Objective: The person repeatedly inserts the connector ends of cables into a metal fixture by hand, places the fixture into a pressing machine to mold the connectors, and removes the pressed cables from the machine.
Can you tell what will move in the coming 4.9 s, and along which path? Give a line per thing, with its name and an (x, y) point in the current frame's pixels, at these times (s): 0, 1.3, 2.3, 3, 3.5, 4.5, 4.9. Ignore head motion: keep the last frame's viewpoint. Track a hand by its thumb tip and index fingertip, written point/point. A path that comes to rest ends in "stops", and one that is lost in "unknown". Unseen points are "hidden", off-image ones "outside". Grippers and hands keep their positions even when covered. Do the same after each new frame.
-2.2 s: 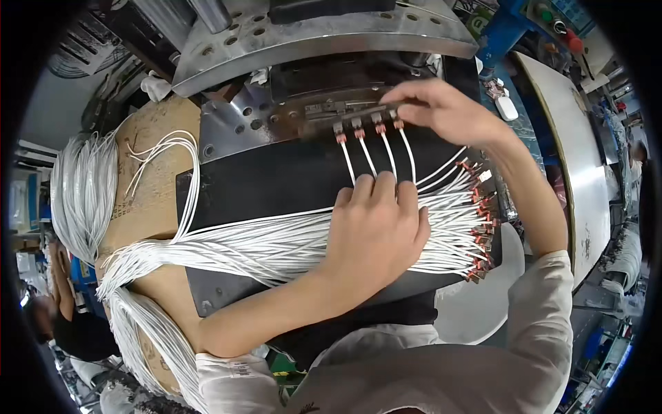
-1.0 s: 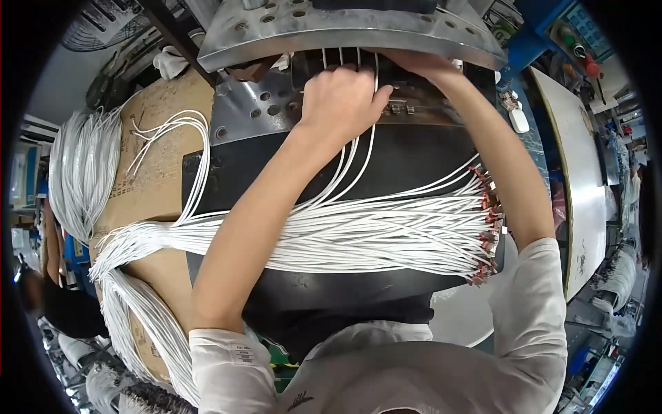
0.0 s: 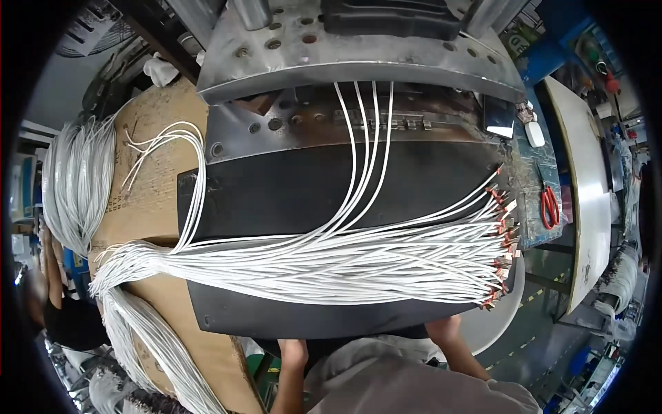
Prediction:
metal fixture bar: (391, 120) (391, 120) (391, 120) (391, 120) (400, 148) (396, 153) (413, 158)
four white USB cables: hidden (358, 228) (370, 189) (389, 280) (379, 274) (383, 269) (390, 271)
left hand: (288, 316)/(286, 297) (326, 273)/(321, 248) (318, 211)/(316, 198) (458, 195)/(457, 201) (411, 219)/(412, 207) (406, 192)/(405, 194) (403, 205)/(403, 210)
right hand: (436, 303)/(435, 292) (409, 251)/(396, 214) (461, 228)/(449, 203) (439, 154)/(423, 135) (411, 165)/(414, 147) (422, 176)/(406, 170) (427, 188)/(421, 171)

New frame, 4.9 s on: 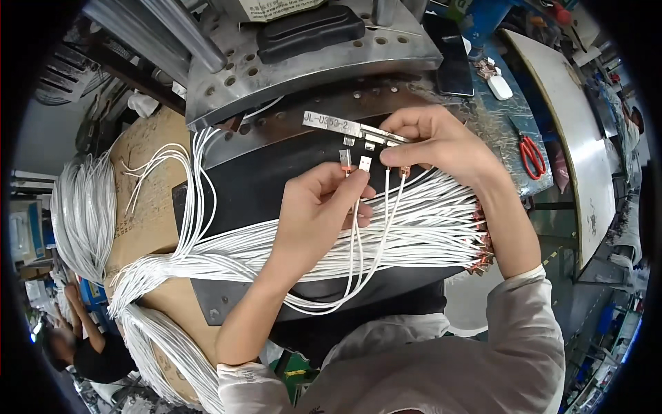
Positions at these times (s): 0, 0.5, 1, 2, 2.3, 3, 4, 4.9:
metal fixture bar: hidden hidden hidden hidden (322, 89) (350, 100) stops
metal fixture bar: (360, 129) (352, 142) (362, 141) (370, 134) (370, 134) (370, 134) hidden hidden
four white USB cables: (203, 176) (203, 176) (203, 176) (209, 154) (246, 156) (188, 169) stops
four white USB cables: (366, 240) (371, 239) (380, 238) (396, 214) (396, 214) (389, 174) (315, 160) (201, 166)
left hand: (361, 174)/(367, 180) (362, 170)/(370, 176) (359, 172)/(372, 175) (322, 89)/(320, 71) (360, 195)/(350, 200) (421, 234)/(406, 194) (336, 81)/(317, 92) (294, 307)/(298, 294)
right hand: (384, 155)/(378, 141) (380, 168)/(372, 151) (384, 161)/(378, 140) (356, 30)/(355, 17) (377, 69)/(379, 61) (424, 121)/(417, 109) (352, 37)/(351, 19) (457, 272)/(436, 259)

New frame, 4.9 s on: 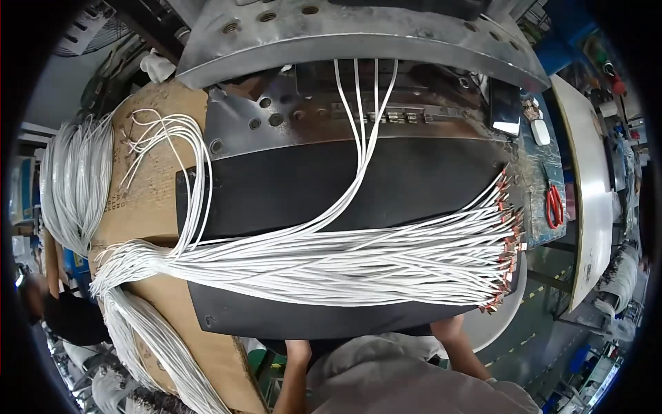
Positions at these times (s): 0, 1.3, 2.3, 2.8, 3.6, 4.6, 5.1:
metal fixture bar: (393, 113) (393, 113) (393, 113) (393, 113) (393, 113) (387, 125) (401, 131)
four white USB cables: hidden hidden (309, 195) (375, 209) (424, 178) (367, 266) (371, 262)
left hand: (289, 311)/(292, 297) (299, 215)/(305, 188) (160, 204)/(154, 187) (329, 228)/(326, 212) (352, 199)/(345, 196) (401, 209)/(406, 197) (411, 209)/(408, 192)
right hand: (457, 300)/(439, 282) (472, 261)/(471, 217) (436, 276)/(431, 242) (443, 252)/(428, 204) (527, 190)/(519, 189) (414, 143)/(423, 123) (424, 150)/(405, 160)

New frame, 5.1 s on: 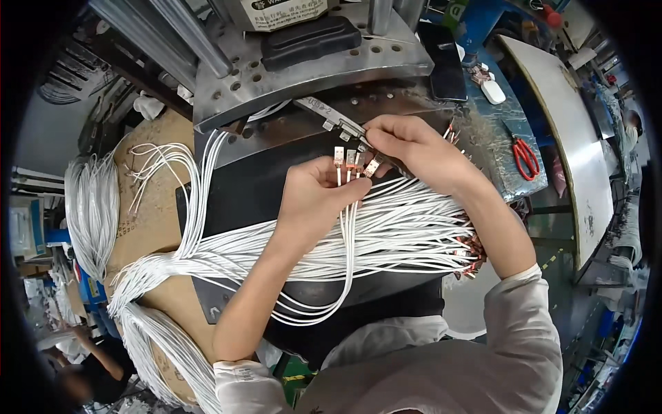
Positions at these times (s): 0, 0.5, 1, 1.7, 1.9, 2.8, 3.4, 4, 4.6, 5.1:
metal fixture bar: (343, 122) (340, 130) (342, 140) (356, 143) (353, 156) (360, 135) (360, 135) (345, 144) hidden hidden
four white USB cables: (208, 171) (208, 171) (208, 171) (208, 171) (208, 171) (210, 159) (187, 139) (184, 165) hidden hidden
four white USB cables: (350, 243) (353, 244) (359, 244) (371, 242) (373, 245) (389, 211) (389, 211) (370, 196) (318, 173) (321, 172)
left hand: (368, 185)/(364, 172) (370, 178)/(366, 173) (362, 172)/(367, 180) (359, 181)/(368, 185) (361, 185)/(371, 192) (321, 92)/(318, 76) (137, 160)/(133, 159) (415, 208)/(386, 184) (333, 94)/(319, 101) (325, 81)/(301, 76)
right hand: (367, 133)/(356, 146) (366, 139)/(356, 150) (372, 152)/(362, 151) (375, 172)/(366, 150) (373, 175)/(364, 153) (352, 42)/(348, 30) (362, 95)/(360, 85) (392, 142)/(379, 132) (373, 38)/(368, 20) (334, 54)/(334, 37)

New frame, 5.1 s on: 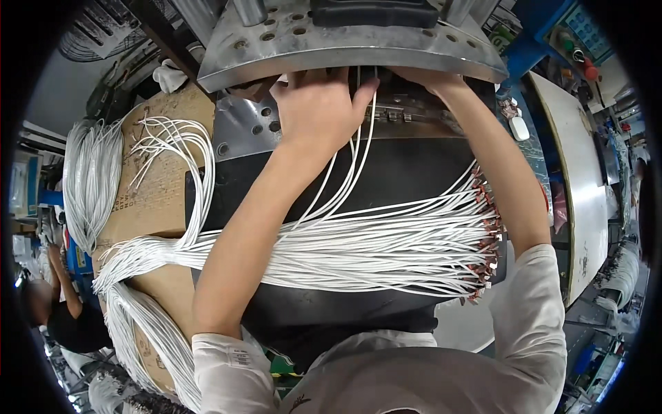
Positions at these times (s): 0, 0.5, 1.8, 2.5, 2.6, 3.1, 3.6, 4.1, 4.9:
metal fixture bar: (395, 113) (395, 113) (395, 113) (395, 113) (395, 113) (395, 113) (395, 113) (395, 113) (384, 143)
four white USB cables: (344, 176) (222, 161) stops
four white USB cables: hidden hidden hidden (348, 215) (350, 197) (353, 166) (399, 167) (412, 269) (373, 262)
left hand: (368, 85)/(342, 74) outside/(340, 369) (365, 228)/(375, 200) (313, 234)/(307, 219) (301, 214)/(296, 207) (310, 187)/(304, 185) (340, 181)/(349, 186) (482, 202)/(484, 209) (395, 204)/(394, 192)
right hand: (376, 59)/(378, 41) (445, 385)/(409, 379) (407, 283)/(389, 245) (398, 217)/(392, 192) (408, 218)/(403, 194) (428, 202)/(417, 172) (493, 181)/(488, 182) (463, 183)/(441, 172) (401, 166)/(402, 154)

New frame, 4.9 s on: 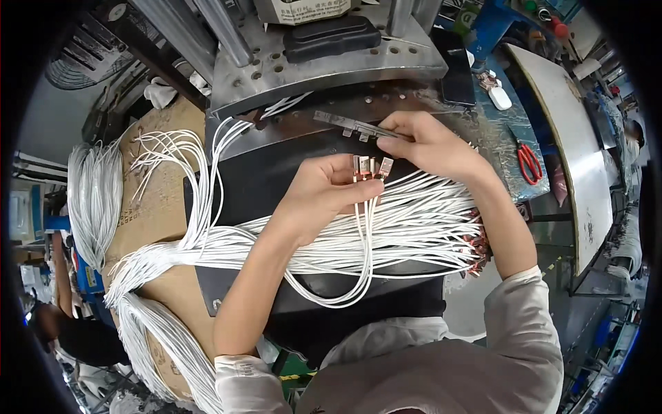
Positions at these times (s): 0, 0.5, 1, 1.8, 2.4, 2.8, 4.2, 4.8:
metal fixture bar: (362, 127) (358, 115) (357, 125) (376, 131) (375, 132) (386, 127) stops
four white USB cables: (216, 168) (216, 168) (216, 168) (216, 168) (216, 168) (220, 139) (296, 149) (293, 162)
four white USB cables: (367, 243) (378, 232) (380, 225) (394, 219) (400, 211) (396, 219) stops
left hand: (379, 182)/(377, 172) (386, 178)/(377, 171) (387, 178)/(379, 173) (378, 181)/(377, 170) (364, 175)/(357, 163) (327, 94)/(334, 74) (370, 180)/(366, 162) (360, 174)/(352, 163)
right hand: (382, 147)/(383, 137) (379, 137)/(371, 142) (383, 134)/(374, 140) (390, 162)/(382, 143) (391, 145)/(373, 122) (365, 38)/(364, 33) (397, 183)/(401, 182) (400, 176)/(395, 169)

